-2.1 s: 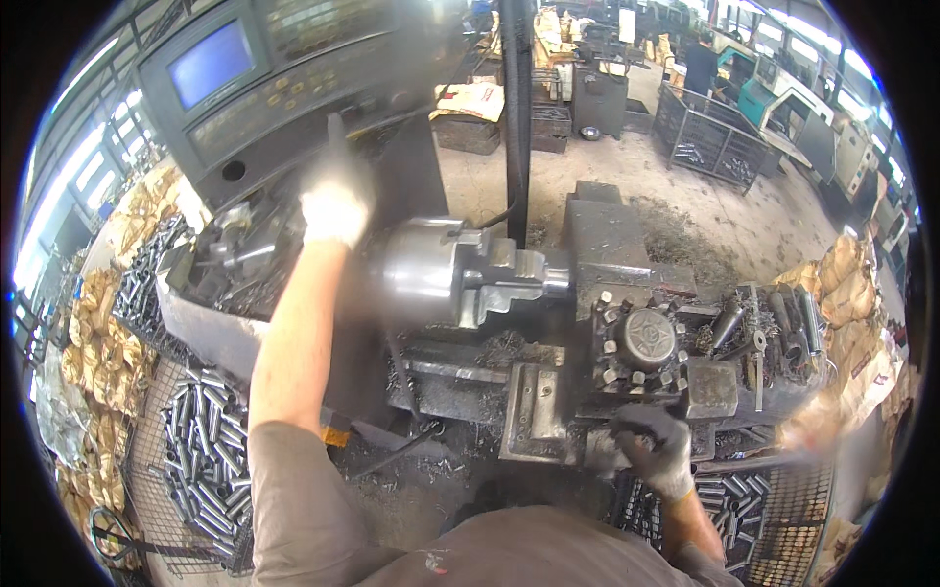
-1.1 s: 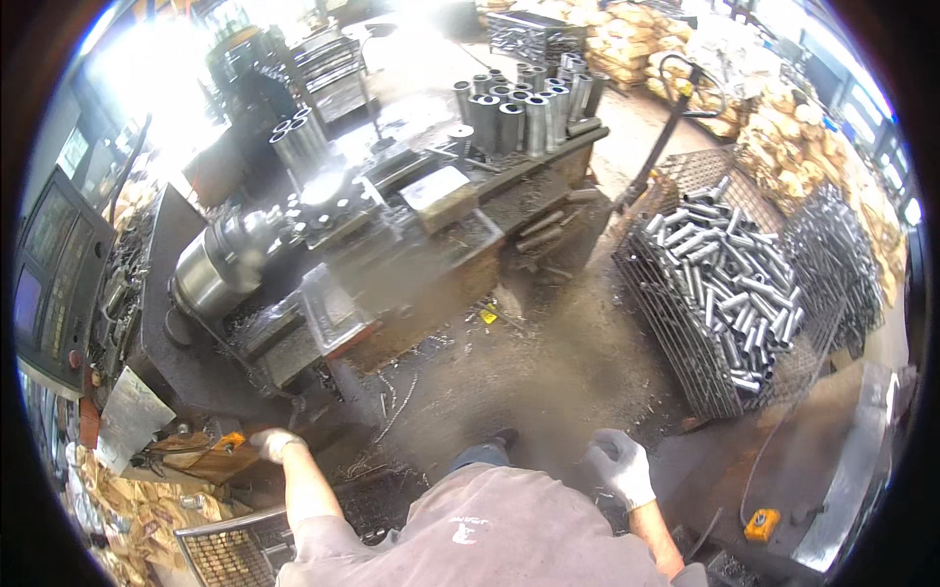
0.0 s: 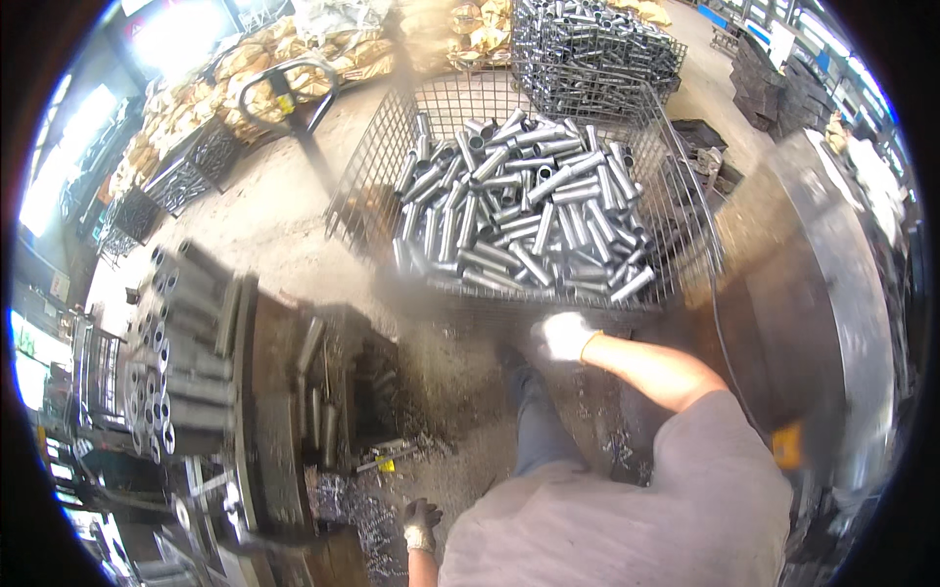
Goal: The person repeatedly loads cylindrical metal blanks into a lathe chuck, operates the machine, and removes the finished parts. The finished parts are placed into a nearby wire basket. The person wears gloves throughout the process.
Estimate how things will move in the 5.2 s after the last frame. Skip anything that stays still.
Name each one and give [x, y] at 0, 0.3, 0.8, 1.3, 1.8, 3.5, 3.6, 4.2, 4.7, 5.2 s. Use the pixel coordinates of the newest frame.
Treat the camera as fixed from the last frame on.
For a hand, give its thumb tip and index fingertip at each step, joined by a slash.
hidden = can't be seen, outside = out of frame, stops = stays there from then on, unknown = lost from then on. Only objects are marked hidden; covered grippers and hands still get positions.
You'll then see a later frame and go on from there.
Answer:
steel tube with flared end: hidden hidden hidden [436, 330] outside outside stops
steel tube with flared end: hidden hidden hidden [488, 187] [428, 416] hidden hidden [167, 569] stops
left hand: [421, 500]/[425, 500] [449, 429]/[449, 433] [475, 329]/[472, 336] [459, 360]/[430, 368] outside unknown
right hand: [546, 351]/[541, 341] [544, 201]/[544, 198] [539, 157]/[538, 148] [481, 190]/[482, 191] [432, 432]/[417, 422] unknown

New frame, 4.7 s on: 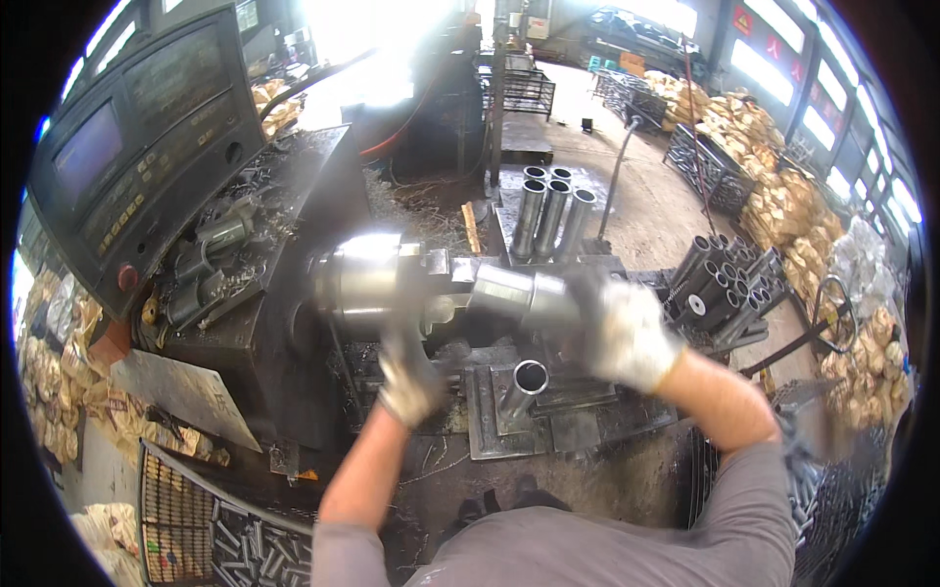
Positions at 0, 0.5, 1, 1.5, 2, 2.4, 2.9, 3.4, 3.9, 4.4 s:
steel tube with flared end: [523, 390] [523, 390] [528, 393] [431, 431] [464, 386] [509, 273] [504, 287] [497, 281] stops
steel tube with machined end: [532, 298] [508, 438] [610, 419] stops
split steel sleeve half: [504, 298] [483, 463] [514, 441] [413, 437] [455, 399] [501, 281] [492, 294] hidden hidden hidden
split steel sleeve half: [505, 282] [501, 343] [498, 390] [495, 425] [468, 383] [499, 270] [492, 284] hidden hidden hidden
left hand: [469, 349]/[421, 291] [460, 437]/[480, 432] [531, 406]/[505, 370] [372, 400]/[424, 392] [437, 377]/[476, 361] [433, 399]/[439, 394] [279, 491]/[301, 494] [274, 485]/[268, 485] [188, 256]/[159, 218] [438, 509]/[429, 500]
right hand: [570, 337]/[569, 290] [520, 487]/[523, 469] [579, 439]/[593, 415] [495, 442]/[499, 431] [485, 441]/[486, 382] [543, 287]/[531, 263] [521, 310]/[525, 295] [545, 277]/[543, 249] [672, 386]/[672, 374] [631, 437]/[635, 409]

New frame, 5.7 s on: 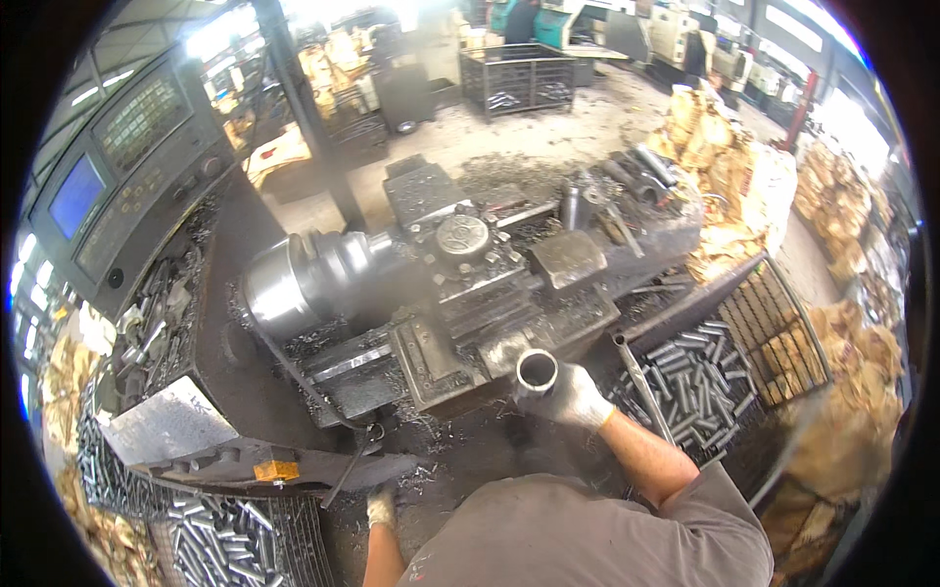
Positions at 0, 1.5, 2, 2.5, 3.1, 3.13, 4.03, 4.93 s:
steel tube with machined end: [535, 382] [507, 325] [507, 325] [507, 325] [507, 325] [507, 325] [507, 325] [364, 336]
steel tube with machined end: [382, 245] [382, 245] [382, 245] [376, 243] [383, 158] [368, 179] hidden hidden
split steel sleeve half: hidden hidden hidden hidden [393, 186] [380, 209] [410, 411] [368, 349]
split steel sleeve half: hidden hidden hidden hidden [400, 166] [390, 190] [446, 374] [385, 337]
left hand: [386, 479]/[394, 482] [326, 405]/[305, 394] [305, 287]/[284, 246] [301, 275]/[279, 242] [344, 291]/[301, 251] [368, 299]/[313, 256] [377, 384]/[410, 377] [336, 346]/[362, 325]
right hand: [523, 401]/[530, 375] [442, 212]/[442, 210] [421, 238]/[415, 232] [397, 273]/[407, 259] [428, 206]/[428, 144] [420, 229]/[415, 161] [633, 372]/[645, 337] [375, 374]/[392, 347]

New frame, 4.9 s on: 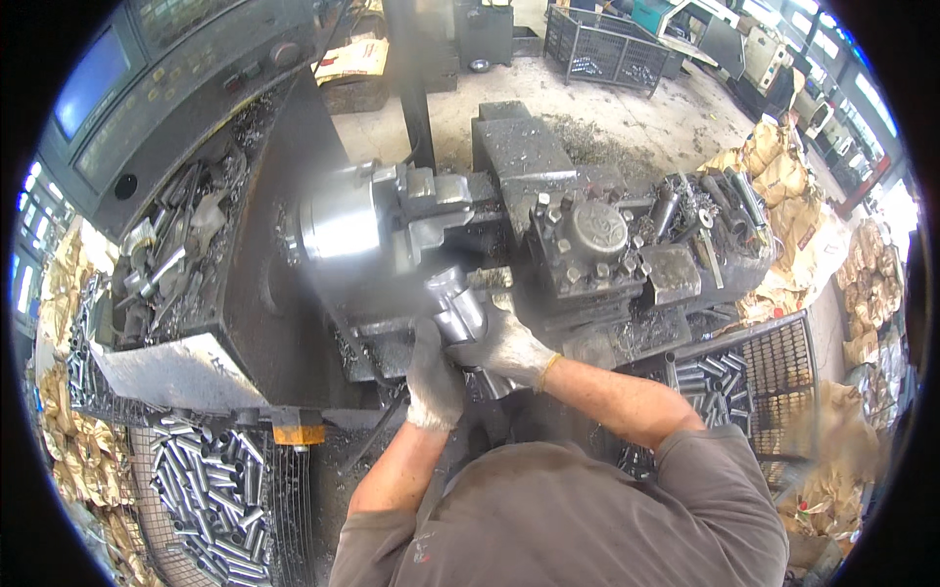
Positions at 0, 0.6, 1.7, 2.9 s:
steel tube with machined end: [463, 316] [495, 200] [482, 203] [482, 203]
split steel sleeve half: [449, 321] [491, 210] hidden hidden
split steel sleeve half: [468, 308] [487, 198] hidden hidden
left hand: [418, 317]/[449, 292] [381, 408]/[387, 398] [299, 450]/[305, 443] [448, 477]/[438, 465]
right hand: [452, 352]/[469, 318] [525, 205]/[521, 190] [502, 182]/[499, 151] [512, 430]/[497, 417]

